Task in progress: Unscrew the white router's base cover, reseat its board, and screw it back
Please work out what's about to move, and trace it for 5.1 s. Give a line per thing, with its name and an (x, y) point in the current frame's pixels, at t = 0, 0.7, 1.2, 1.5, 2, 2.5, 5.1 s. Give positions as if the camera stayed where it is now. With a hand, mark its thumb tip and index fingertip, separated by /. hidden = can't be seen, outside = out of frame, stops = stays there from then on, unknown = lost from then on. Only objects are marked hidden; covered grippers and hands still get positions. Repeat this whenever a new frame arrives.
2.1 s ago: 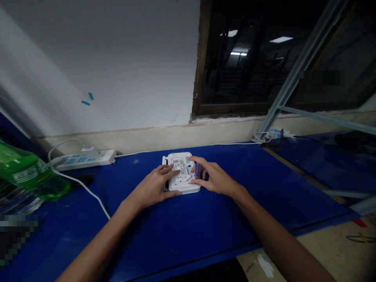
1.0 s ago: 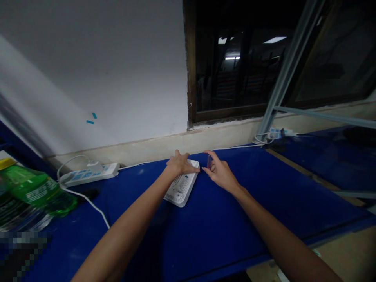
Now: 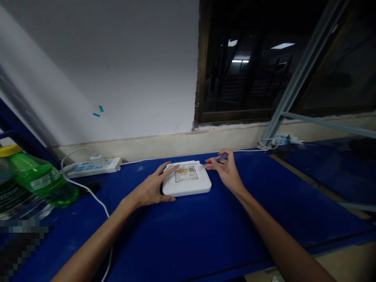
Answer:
small purple and red screwdriver: (216, 160) (193, 182) (203, 167) (213, 168) (214, 167) (209, 179) (211, 174)
left hand: (174, 201)/(177, 165) (179, 188)/(181, 188) (176, 184)/(174, 165) (178, 193)/(176, 174) (173, 181)/(171, 169) (162, 185)/(163, 184) unknown
right hand: (212, 159)/(219, 155) (189, 187)/(195, 182) (199, 169)/(200, 166) (211, 170)/(212, 170) (209, 167)/(211, 170) (199, 180)/(197, 180) (204, 171)/(199, 168)

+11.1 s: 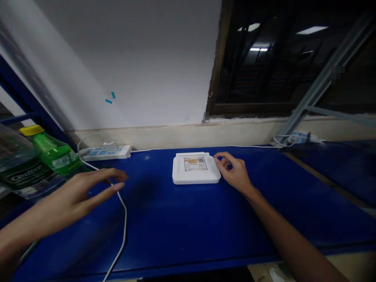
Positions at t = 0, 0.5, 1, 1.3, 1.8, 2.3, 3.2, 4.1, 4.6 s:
white router: (196, 168) (197, 169) (210, 163) (201, 177) (200, 180) (200, 180) (197, 178) stops
small purple and red screwdriver: (223, 163) (220, 166) (225, 160) (226, 163) (230, 153) (214, 157) (210, 151) stops
left hand: (118, 186)/(129, 175) (210, 187)/(211, 158) (211, 172)/(206, 126) (180, 200)/(190, 155) (194, 203)/(201, 165) (193, 200)/(199, 164) (187, 195)/(195, 161) stops
right hand: (217, 160)/(214, 158) (220, 166)/(225, 165) (225, 160)/(225, 163) (221, 155)/(222, 158) (228, 157)/(227, 159) (216, 164)/(215, 162) (211, 155)/(201, 148) (207, 152)/(199, 148) (205, 152)/(201, 152)

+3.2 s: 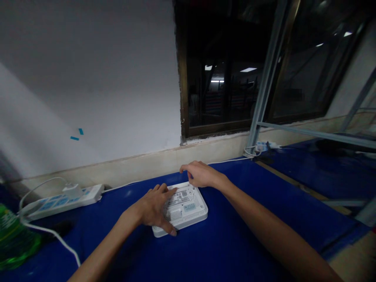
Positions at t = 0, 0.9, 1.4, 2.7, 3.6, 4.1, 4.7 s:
right hand: (191, 179)/(181, 173) (187, 176)/(179, 173) (185, 176)/(181, 177) (184, 176)/(182, 178) (185, 173)/(181, 174) (187, 175)/(177, 170) (184, 175)/(180, 173)

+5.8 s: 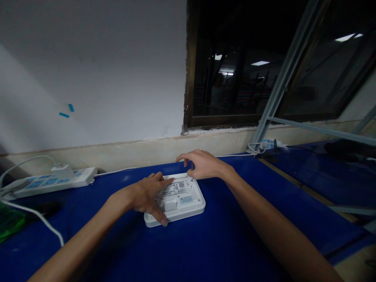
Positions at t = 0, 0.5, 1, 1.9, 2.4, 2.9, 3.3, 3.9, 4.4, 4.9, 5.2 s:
right hand: (190, 171)/(177, 163) (192, 175)/(178, 163) (196, 167)/(183, 155) (183, 165)/(178, 164) (187, 167)/(173, 159) (188, 169)/(173, 159) (188, 171)/(174, 161) (183, 166)/(179, 166) (185, 164)/(179, 164) (190, 169)/(178, 163) (193, 177)/(180, 165)

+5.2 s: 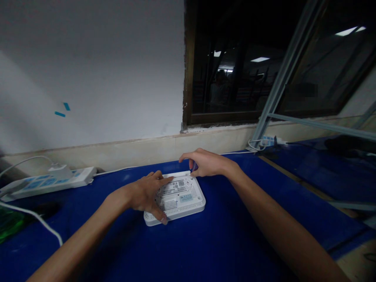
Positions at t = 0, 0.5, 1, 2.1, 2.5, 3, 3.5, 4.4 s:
white router: (175, 197) (175, 198) (175, 198) (179, 203) (175, 197) (172, 191) stops
small purple and red screwdriver: (193, 166) (198, 160) (193, 160) (221, 156) (208, 163) (196, 174) (195, 177) (194, 176)
left hand: (164, 221)/(175, 180) (164, 222)/(175, 179) (185, 192)/(183, 176) (206, 180)/(203, 177) (171, 223)/(176, 177) (169, 212)/(172, 174) stops
right hand: (193, 175)/(180, 163) (198, 166)/(183, 154) (190, 169)/(178, 154) (223, 165)/(208, 154) (206, 174)/(196, 166) (190, 185)/(185, 179) (191, 183)/(175, 173) (189, 179)/(177, 176)

